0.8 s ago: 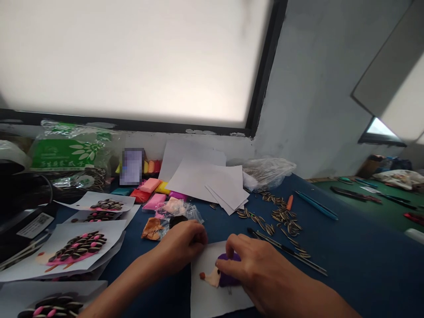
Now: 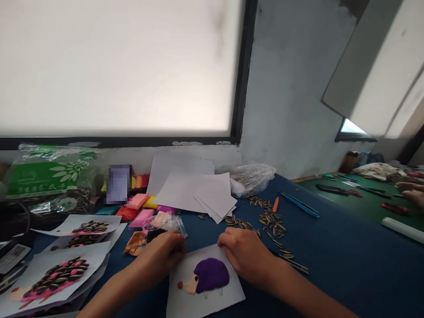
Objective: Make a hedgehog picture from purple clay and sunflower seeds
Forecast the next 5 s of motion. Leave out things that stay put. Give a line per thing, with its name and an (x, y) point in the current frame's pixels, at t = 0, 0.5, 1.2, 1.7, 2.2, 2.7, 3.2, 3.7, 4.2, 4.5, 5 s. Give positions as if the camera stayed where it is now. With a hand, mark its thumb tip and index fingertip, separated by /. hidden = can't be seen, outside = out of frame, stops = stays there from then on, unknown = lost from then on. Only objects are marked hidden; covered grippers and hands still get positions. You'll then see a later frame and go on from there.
small clear bag of orange-brown clay: (136, 243) (136, 243) hidden hidden (181, 239) (198, 230) (210, 249) (211, 252) (212, 256) (213, 255) (211, 248)
left hand: (175, 253)/(182, 256) (187, 242)/(195, 238) (164, 224)/(171, 212) (149, 232)/(155, 220) (186, 222)/(183, 223) (194, 225)/(192, 215) (216, 242)/(207, 249) (213, 243)/(210, 254) (220, 253)/(209, 262) (220, 247)/(209, 266) (217, 264)/(211, 240)
right hand: (225, 244)/(218, 250) (222, 258)/(208, 254) (226, 244)/(221, 254) (225, 248)/(218, 258) (225, 249)/(219, 260) (219, 242)/(212, 243) (221, 239)/(221, 259) (220, 245)/(217, 261) (217, 251)/(223, 261) (217, 253)/(224, 249) (224, 246)/(214, 252)

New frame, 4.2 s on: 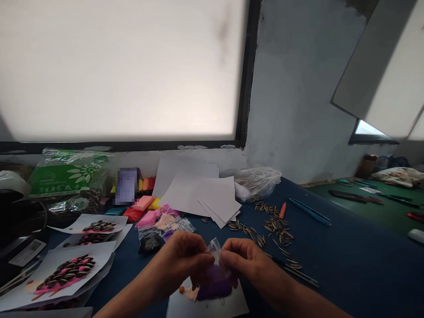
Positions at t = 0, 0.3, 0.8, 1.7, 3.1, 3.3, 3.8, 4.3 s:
small clear bag of orange-brown clay: (212, 261) (213, 260) (211, 253) (213, 258) (212, 259) (212, 261) (212, 259) (184, 237)
left hand: (219, 258)/(209, 267) (219, 252)/(208, 271) (216, 270)/(212, 245) (221, 259)/(211, 252) (218, 270)/(212, 248) (222, 266)/(211, 248) (226, 259)/(207, 252) (191, 234)/(189, 232)
right hand: (217, 256)/(223, 267) (216, 258)/(224, 255) (224, 252)/(214, 257) (214, 268)/(214, 273) (213, 268)/(214, 272) (213, 270)/(215, 278) (214, 264)/(212, 271) (220, 247)/(218, 246)

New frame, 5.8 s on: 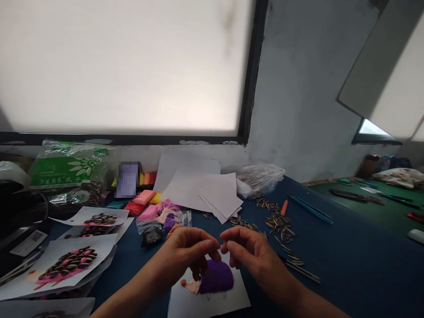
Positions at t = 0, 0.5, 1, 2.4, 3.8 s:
small brown clay leg piece: (222, 242) (219, 252) (220, 256) (226, 254) hidden
left hand: (225, 239)/(219, 253) (232, 244)/(220, 273) (229, 254)/(217, 262) (199, 232)/(193, 243) (196, 249)/(199, 260)
right hand: (224, 239)/(220, 241) (220, 258)/(214, 255) (220, 254)/(221, 262) (224, 252)/(224, 261) (234, 281)/(223, 287)

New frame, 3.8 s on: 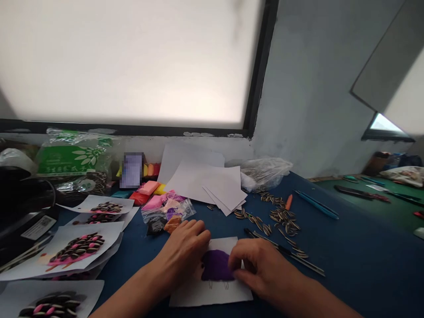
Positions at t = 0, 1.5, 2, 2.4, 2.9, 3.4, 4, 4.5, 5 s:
right hand: (239, 271)/(228, 276) (240, 271)/(238, 283) (241, 269)/(240, 279) (240, 272)/(237, 276) (240, 271)/(240, 279) (240, 271)/(238, 279) (240, 270)/(240, 279) (243, 269)/(234, 277) (252, 282)/(234, 277)

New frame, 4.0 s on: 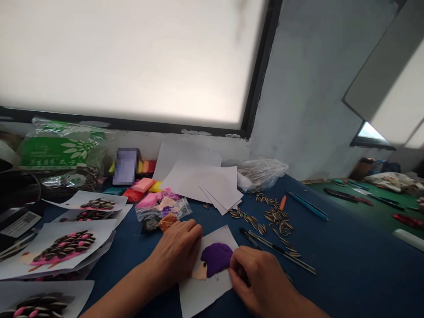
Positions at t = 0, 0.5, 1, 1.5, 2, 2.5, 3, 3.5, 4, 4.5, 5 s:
right hand: (235, 268)/(235, 277) (239, 267)/(229, 275) (247, 280)/(230, 275) (244, 278)/(230, 276) (240, 281)/(227, 273) (241, 284)/(226, 274) (242, 288)/(230, 282) (241, 290)/(230, 280) (241, 287)/(231, 282) (240, 277)/(228, 271) (251, 287)/(228, 270)

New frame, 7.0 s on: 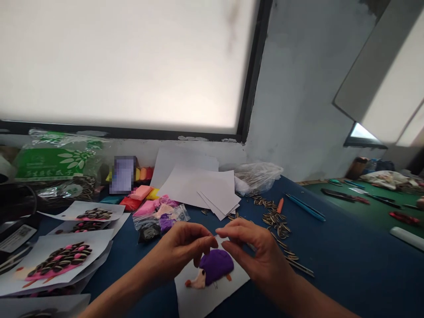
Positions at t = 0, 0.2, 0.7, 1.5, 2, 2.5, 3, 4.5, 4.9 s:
small brown clay leg piece: (215, 240) (214, 238) (218, 236) (219, 279) stops
left hand: (221, 237)/(217, 253) (224, 238)/(217, 254) (228, 232)/(226, 254) (200, 247)/(204, 253) (197, 251)/(199, 250) stops
right hand: (223, 242)/(212, 234) (222, 247)/(206, 242) (220, 247)/(212, 237) (226, 280)/(219, 286) (231, 272)/(223, 281) (228, 273)/(225, 281) (236, 282)/(225, 287) (233, 284)/(219, 281) (233, 290)/(222, 283)

